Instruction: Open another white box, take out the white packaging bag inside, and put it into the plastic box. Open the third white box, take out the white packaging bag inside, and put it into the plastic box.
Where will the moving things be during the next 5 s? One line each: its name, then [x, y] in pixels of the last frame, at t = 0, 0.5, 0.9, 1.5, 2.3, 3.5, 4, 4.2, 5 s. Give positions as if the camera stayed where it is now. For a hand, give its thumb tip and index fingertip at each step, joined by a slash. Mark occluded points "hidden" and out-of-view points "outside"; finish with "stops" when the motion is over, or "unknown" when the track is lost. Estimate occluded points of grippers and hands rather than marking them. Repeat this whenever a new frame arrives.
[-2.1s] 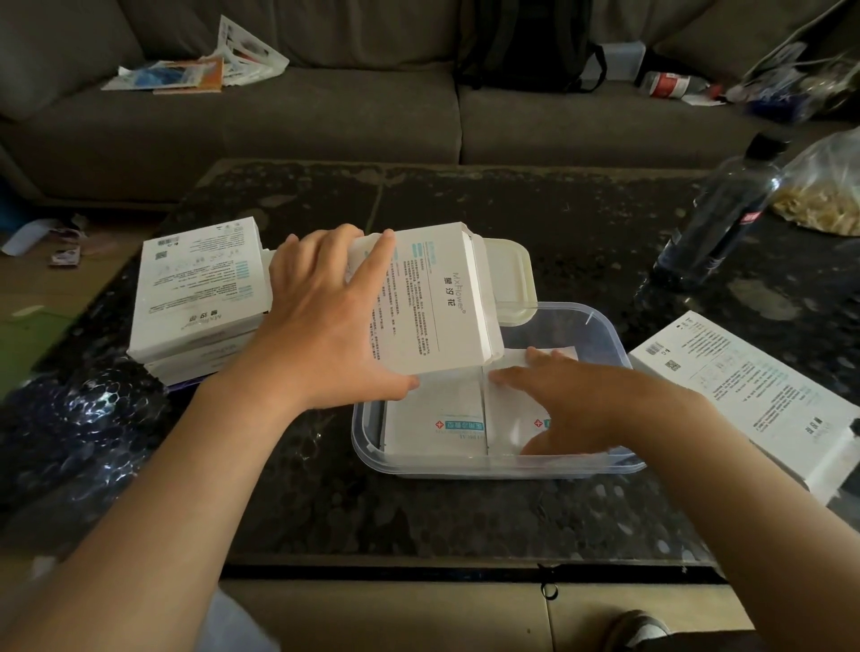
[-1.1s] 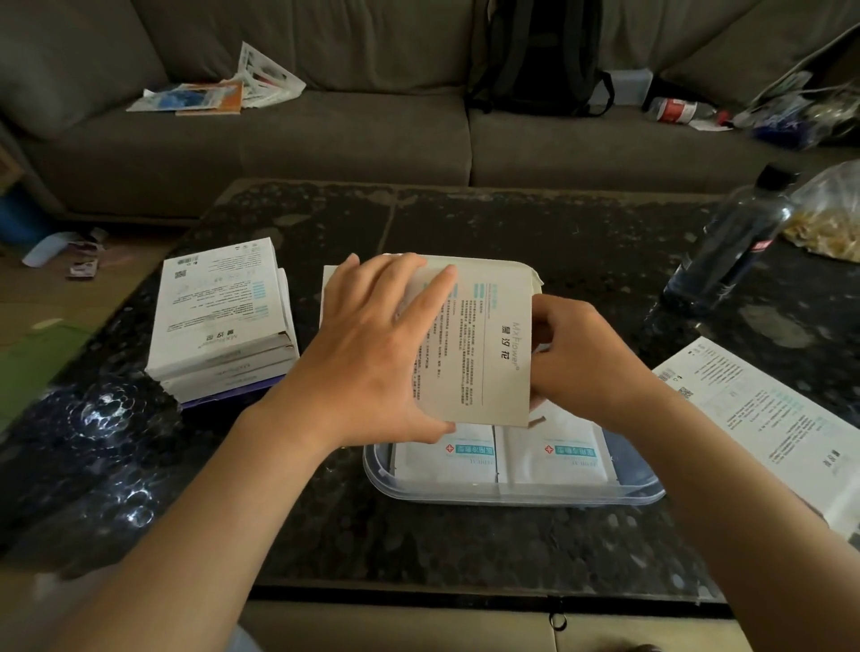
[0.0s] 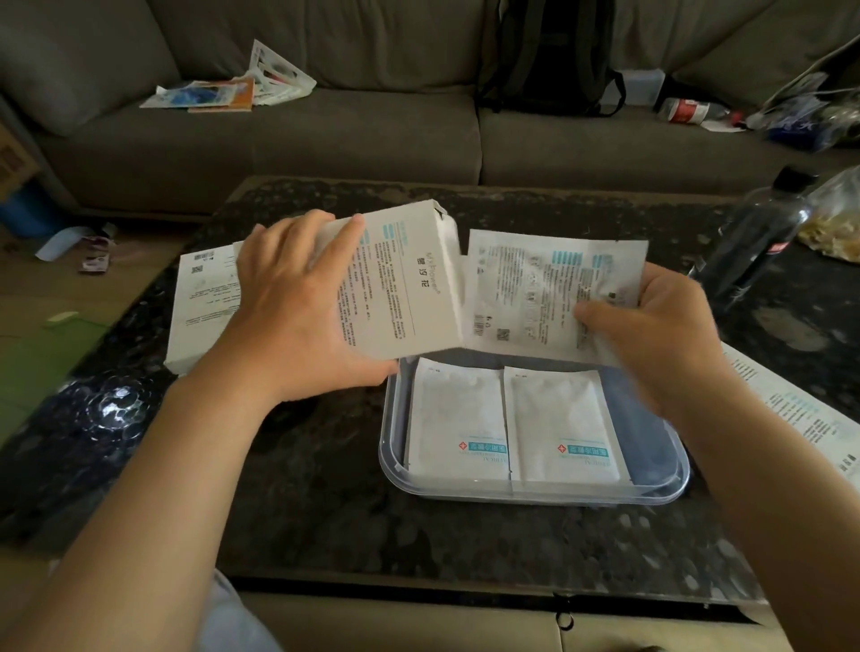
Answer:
white printed cardboard box: [356, 289] [353, 277] [356, 282] [369, 289] [372, 290] [422, 316] [452, 332] [476, 336] [843, 403]
white packaging bag: [554, 296] [510, 351] [471, 415] [468, 419] [460, 421] [468, 431] stops
left hand: [405, 362]/[359, 225] [401, 348]/[343, 214] [405, 350]/[349, 217] [412, 357]/[358, 222] [419, 359]/[369, 226] [455, 398]/[439, 251] [473, 411]/[467, 260] [492, 417]/[490, 264] [725, 403]/[719, 346]
right hand: [574, 297]/[579, 277] [530, 366]/[513, 357] [479, 451]/[450, 411] [476, 464]/[446, 399] [467, 465]/[436, 393] [518, 328]/[529, 328] [537, 338]/[543, 331] [567, 315]/[563, 329] outside

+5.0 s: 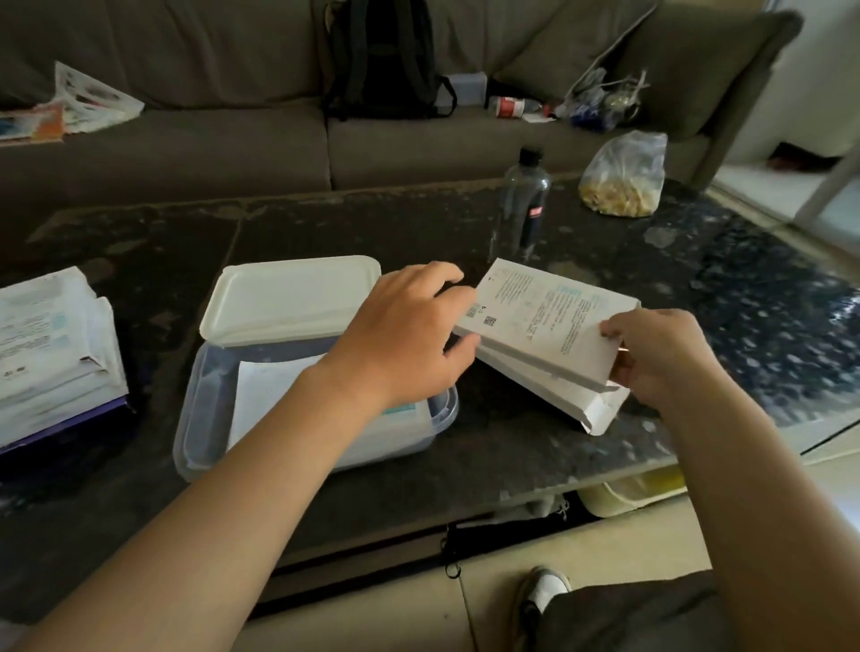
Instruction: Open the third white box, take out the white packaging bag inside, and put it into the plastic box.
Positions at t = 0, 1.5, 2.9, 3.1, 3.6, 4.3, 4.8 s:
white printed cardboard box: [547, 320] [450, 324] stops
white printed cardboard box: [30, 336] [30, 336] [244, 288] [285, 288] [285, 334] [271, 335] [261, 333]
left hand: [471, 340]/[467, 295] [114, 314]/[66, 300] [282, 321]/[209, 254] [253, 292]/[210, 249] [178, 305]/[195, 287] [192, 325]/[196, 302] [188, 320]/[185, 298]
right hand: [601, 332]/[611, 319] [275, 316]/[280, 329] [257, 297]/[263, 281] [307, 292]/[303, 264] [327, 280]/[319, 278] [261, 313]/[298, 263] [279, 303]/[314, 239]

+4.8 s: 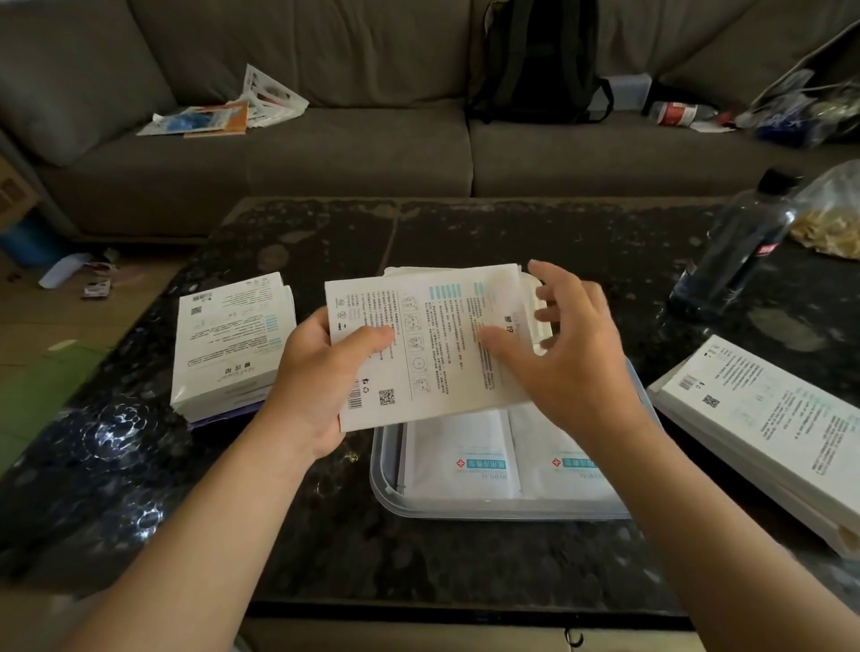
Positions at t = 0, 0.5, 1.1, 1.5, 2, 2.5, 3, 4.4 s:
left hand: [389, 333]/[386, 309] [393, 328]/[378, 303] [380, 326]/[374, 303] [381, 329]/[376, 305] [382, 329]/[372, 308] [377, 326]/[369, 304] [370, 327]/[369, 306] [381, 337]/[377, 315]
right hand: [482, 329]/[524, 263] [476, 335]/[483, 337] [545, 318]/[536, 329] [471, 333]/[513, 300] [490, 331]/[505, 339] [532, 325]/[526, 334] [546, 320]/[519, 333] [506, 348]/[498, 344]

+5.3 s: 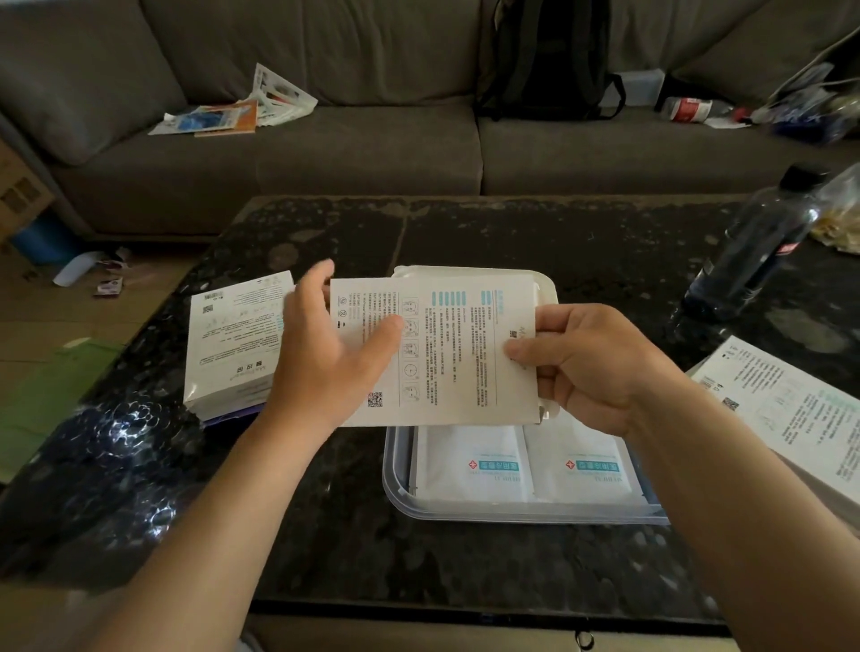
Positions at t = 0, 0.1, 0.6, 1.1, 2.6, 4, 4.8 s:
white printed cardboard box: [434, 351] [431, 350] [414, 369] [407, 361] [337, 325] [377, 341] [379, 343]
white packaging bag: hidden hidden hidden hidden [585, 363] [554, 450] [562, 445]
left hand: [403, 315]/[338, 262] [426, 335]/[354, 230] [460, 451]/[473, 298] [445, 438]/[460, 300] [403, 390]/[370, 269] [429, 407]/[408, 281] [427, 410]/[410, 283]
right hand: [502, 349]/[491, 332] [499, 346]/[490, 332] [476, 346]/[476, 341] [483, 328]/[477, 337] [602, 321]/[597, 317] [522, 486]/[492, 397] [559, 488]/[514, 399]

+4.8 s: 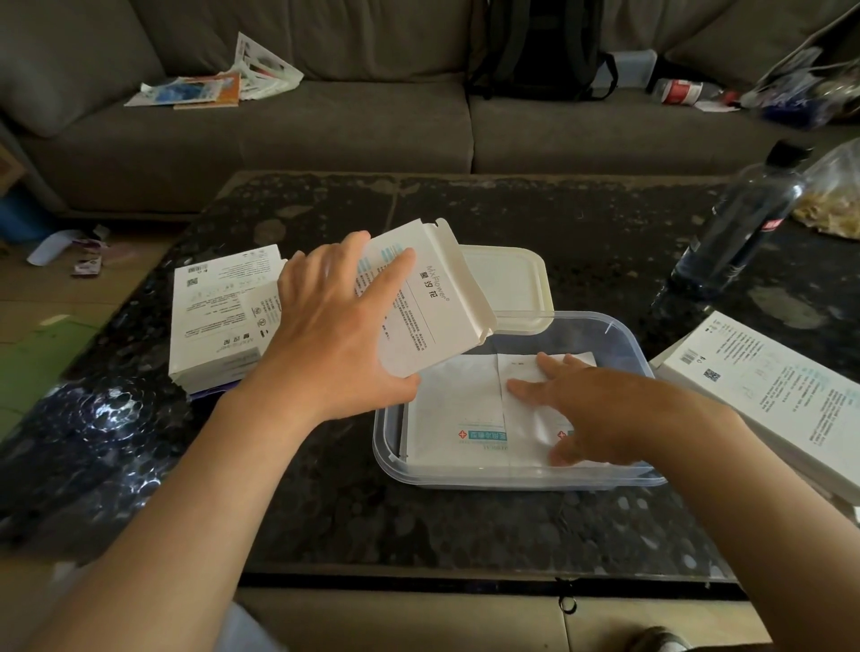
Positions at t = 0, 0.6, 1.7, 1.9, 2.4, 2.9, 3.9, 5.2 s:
white printed cardboard box: [370, 313] [371, 314] [373, 317] [374, 316] [395, 325] [405, 330] [326, 292] [340, 292]
white packaging bag: hidden hidden hidden hidden hidden hidden [545, 273] [451, 407]
left hand: [418, 380]/[401, 253] [420, 382]/[403, 255] [420, 382]/[403, 256] [421, 384]/[406, 257] [440, 394]/[443, 267] [441, 408]/[467, 280] [386, 359]/[362, 237] [397, 359]/[367, 238]
right hand: [547, 457]/[504, 372] [537, 461]/[510, 360] [537, 461]/[511, 360] [530, 430]/[512, 352] [495, 314]/[483, 296] [483, 316]/[468, 313] [582, 256]/[575, 235] [451, 445]/[436, 385]

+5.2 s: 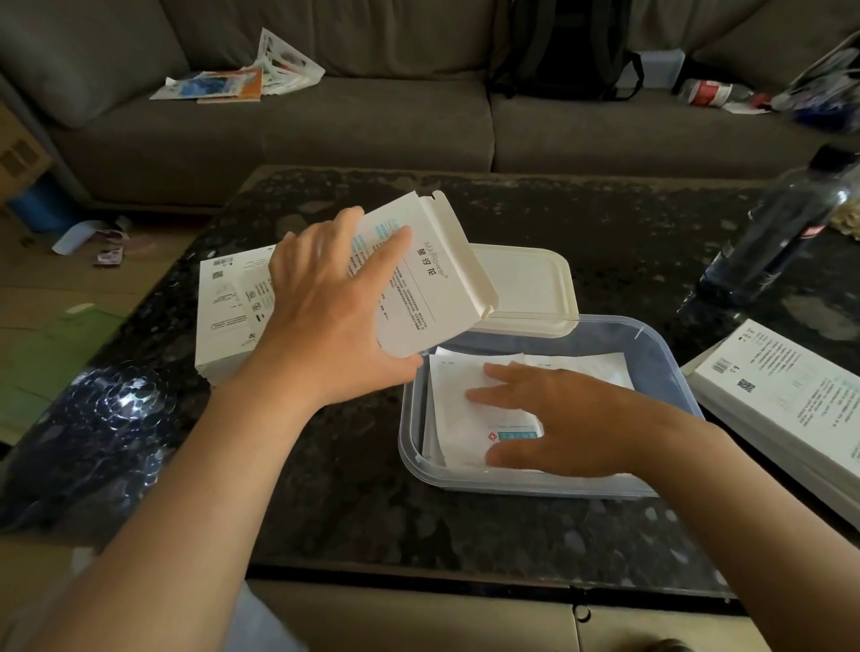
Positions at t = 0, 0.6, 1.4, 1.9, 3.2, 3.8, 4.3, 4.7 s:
white printed cardboard box: [368, 289] [376, 292] [387, 302] [390, 303] [427, 327] [409, 316] [390, 318] [389, 315]
white packaging bag: hidden hidden hidden hidden hidden [548, 304] [597, 275] [606, 333]
left hand: [424, 358]/[397, 235] [427, 362]/[405, 238] [436, 370]/[416, 244] [436, 373]/[418, 247] [464, 401]/[493, 273] [449, 391]/[462, 262] [444, 390]/[446, 264] [445, 387]/[440, 262]
right hand: [477, 447]/[461, 386] [474, 459]/[458, 372] [471, 461]/[438, 381] [505, 368]/[495, 356] [508, 313]/[493, 318] [559, 268]/[548, 286] [642, 250]/[633, 233] [652, 297]/[629, 306]

